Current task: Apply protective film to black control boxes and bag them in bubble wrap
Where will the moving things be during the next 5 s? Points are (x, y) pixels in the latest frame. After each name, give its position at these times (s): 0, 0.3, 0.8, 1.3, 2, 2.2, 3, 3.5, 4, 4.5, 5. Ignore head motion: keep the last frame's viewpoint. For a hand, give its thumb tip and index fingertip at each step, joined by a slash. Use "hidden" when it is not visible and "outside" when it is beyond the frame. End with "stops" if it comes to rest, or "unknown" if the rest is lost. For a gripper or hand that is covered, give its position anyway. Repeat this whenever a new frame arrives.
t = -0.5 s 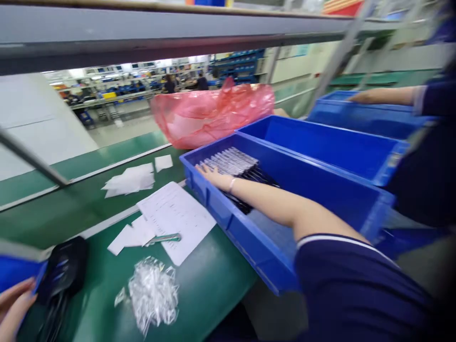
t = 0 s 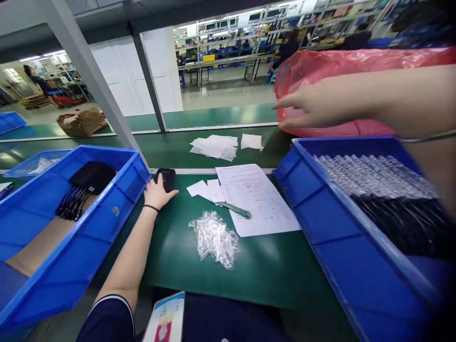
black control box with two cables: (165, 181) (163, 178) (189, 158) (207, 162) (199, 171) (196, 166) (174, 157) (179, 160) (181, 161) (195, 168) (199, 172)
left hand: (176, 190)/(159, 174) (166, 177)/(160, 169) (172, 160)/(187, 151) (188, 163)/(203, 159) (187, 166)/(201, 162) (178, 161)/(202, 161) (163, 156)/(181, 149) (169, 158)/(185, 151) (167, 159)/(185, 152) (194, 169)/(179, 151) (197, 168)/(185, 151)
right hand: (303, 84)/(303, 121) (211, 149)/(203, 132) (188, 170)/(193, 139) (184, 195)/(178, 164) (194, 183)/(189, 159) (225, 155)/(228, 140) (196, 190)/(192, 181) (198, 187)/(195, 167) (192, 191)/(194, 167) (194, 186)/(191, 176) (202, 170)/(215, 146)

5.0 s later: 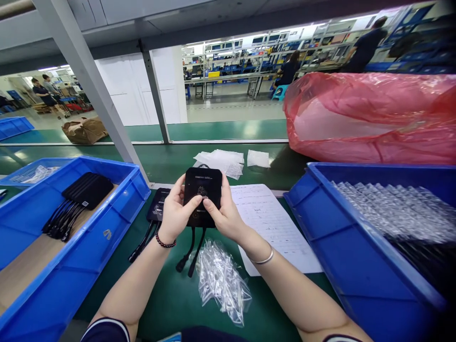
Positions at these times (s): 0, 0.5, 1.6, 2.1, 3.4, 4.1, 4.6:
black control box with two cables: (202, 197) (225, 182) hidden (188, 190) (157, 181) stops
green utility knife: (244, 238) (244, 238) (244, 238) (244, 238) (224, 228) (229, 217) (224, 230)
small white film sheets: (214, 212) (214, 212) (214, 212) (214, 212) (214, 212) (214, 212) (205, 212)
left hand: (200, 195)/(187, 173) (196, 198)/(206, 193) unknown
right hand: (206, 198)/(222, 169) (236, 176)/(233, 164) (204, 230)/(192, 197) (241, 183)/(240, 188) (231, 231)/(231, 230) (235, 215)/(244, 209) (182, 219)/(191, 202)

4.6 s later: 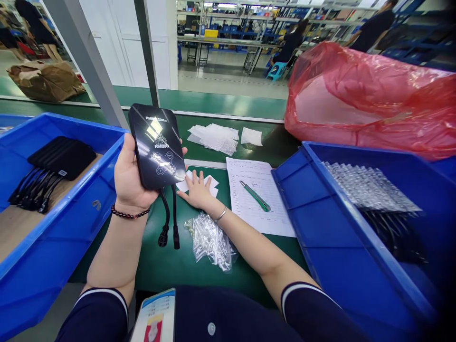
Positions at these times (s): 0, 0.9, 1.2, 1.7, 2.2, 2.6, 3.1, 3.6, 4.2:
black control box with two cables: (157, 146) (159, 148) (148, 145) (146, 144) (146, 145) (146, 144) (143, 144) (154, 151) (198, 197)
green utility knife: (256, 197) (256, 197) (256, 197) (256, 197) (256, 197) (256, 197) (256, 197) (249, 176) hidden
small white film sheets: (197, 185) (192, 183) (186, 179) (189, 180) (187, 180) (188, 180) (195, 177) (196, 168) (196, 168)
left hand: (128, 133)/(169, 128) (134, 138)/(171, 130) (122, 132)/(164, 127) (111, 129)/(158, 124) (112, 131)/(158, 123) (111, 130)/(157, 122) (111, 130)/(155, 121) (123, 134)/(163, 126) (183, 181)/(210, 182)
right hand: (178, 191)/(186, 176) (181, 184)/(181, 170) (181, 188)/(191, 167) (186, 191)/(193, 169) (187, 189)/(193, 177) (188, 188)/(196, 178) (192, 187)/(200, 172) (231, 176)/(230, 170) (233, 165)/(224, 163)

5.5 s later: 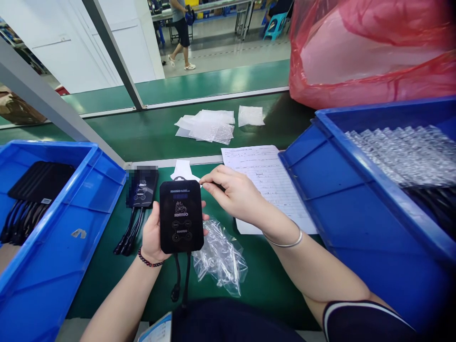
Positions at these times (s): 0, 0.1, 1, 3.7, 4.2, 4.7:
black control box with two cables: (181, 217) (181, 216) (181, 216) hidden hidden (192, 214)

